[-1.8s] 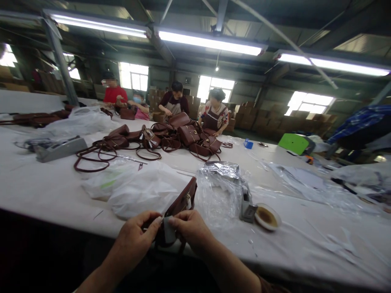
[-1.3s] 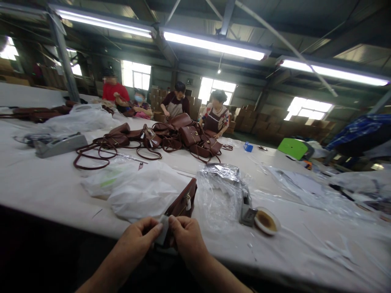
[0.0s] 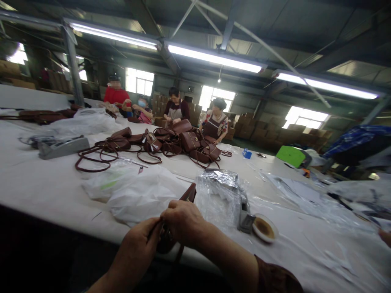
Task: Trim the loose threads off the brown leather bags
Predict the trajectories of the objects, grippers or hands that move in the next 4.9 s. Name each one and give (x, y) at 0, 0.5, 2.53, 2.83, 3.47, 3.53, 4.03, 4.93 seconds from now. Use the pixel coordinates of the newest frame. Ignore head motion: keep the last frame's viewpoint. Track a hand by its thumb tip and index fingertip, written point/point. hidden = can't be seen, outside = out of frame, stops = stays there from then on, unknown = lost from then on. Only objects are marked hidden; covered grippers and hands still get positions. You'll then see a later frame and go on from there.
brown leather bag: (181, 208) (181, 207) hidden (181, 218) (184, 211) stops

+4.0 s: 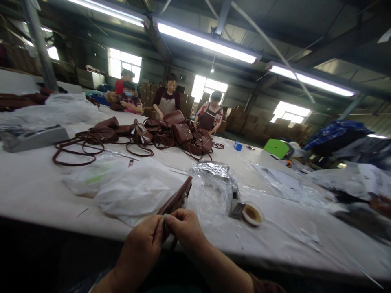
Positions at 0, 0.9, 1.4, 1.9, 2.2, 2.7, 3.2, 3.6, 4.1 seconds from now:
small white wrapping strip: (164, 218) (162, 218) (165, 222) (164, 223) (165, 225) (164, 233) (166, 223) (164, 222) (158, 226)
left hand: (165, 222)/(166, 231) (162, 222)/(165, 219) (168, 223)/(163, 231) (168, 225)/(164, 234) (168, 230)/(169, 232) (162, 223)/(162, 226) (166, 235)/(169, 229) (162, 236)/(166, 228) (164, 228)/(163, 222)
right hand: (165, 217)/(168, 225) (164, 219)/(167, 224) (167, 225)/(163, 228) (165, 226)/(167, 233) (166, 227)/(162, 233) (165, 225)/(162, 229) (166, 225)/(160, 231) (168, 225)/(163, 230) (164, 219)/(162, 225)

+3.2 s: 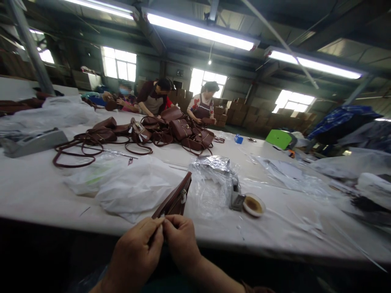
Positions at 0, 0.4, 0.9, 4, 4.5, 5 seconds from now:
brown leather bag: (174, 203) (174, 201) (174, 200) hidden hidden (166, 201)
small white wrapping strip: (162, 218) (160, 217) (154, 221) hidden hidden hidden
left hand: (161, 229)/(166, 223) (157, 230)/(162, 222) (160, 223)/(160, 216) unknown
right hand: (162, 220)/(157, 225) (163, 219)/(159, 224) (160, 214)/(158, 220) (205, 176)/(203, 175) (204, 176)/(203, 176) (199, 206)/(200, 212)

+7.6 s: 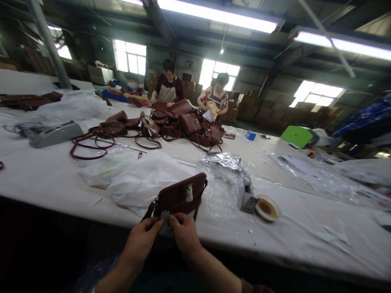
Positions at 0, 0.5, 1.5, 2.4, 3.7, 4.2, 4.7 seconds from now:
small white wrapping strip: (165, 224) (166, 221) (163, 230) hidden hidden hidden (165, 213)
left hand: (165, 218)/(163, 219) (167, 216)/(166, 217) (166, 220)/(164, 226) (164, 220)/(164, 227) unknown
right hand: (169, 217)/(166, 222) (169, 214)/(167, 218) (163, 223)/(164, 221) (161, 223)/(164, 220) (263, 179)/(261, 181) (257, 187)/(256, 191) (256, 204)/(257, 210)

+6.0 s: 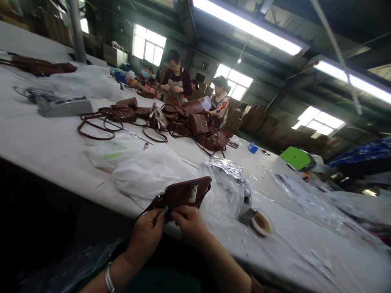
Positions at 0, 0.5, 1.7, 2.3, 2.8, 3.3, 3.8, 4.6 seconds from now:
small white wrapping strip: (166, 211) hidden hidden hidden (166, 216) (168, 217) (167, 220) (167, 226)
left hand: (164, 212)/(167, 216) (163, 214)/(167, 219) (164, 214)/(168, 216) (162, 217)/(165, 220) (167, 216)/(167, 222) (169, 217)/(165, 222) (172, 216)/(170, 222) (166, 216)/(164, 219)
right hand: (173, 215)/(168, 221) (166, 214)/(159, 213) (169, 211)/(170, 213) (167, 211)/(170, 210) (175, 218)/(169, 220) stops

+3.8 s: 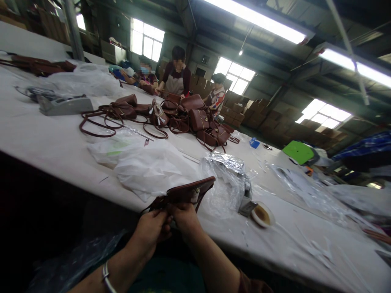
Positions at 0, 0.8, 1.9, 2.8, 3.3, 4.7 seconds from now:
small white wrapping strip: (168, 212) (167, 217) (166, 215) (166, 216) (166, 216) (163, 222)
right hand: (170, 206)/(168, 213) (169, 209)/(169, 214) (167, 207)/(167, 212) (171, 203)/(169, 205) (174, 208)/(169, 212) (164, 208)/(163, 211)

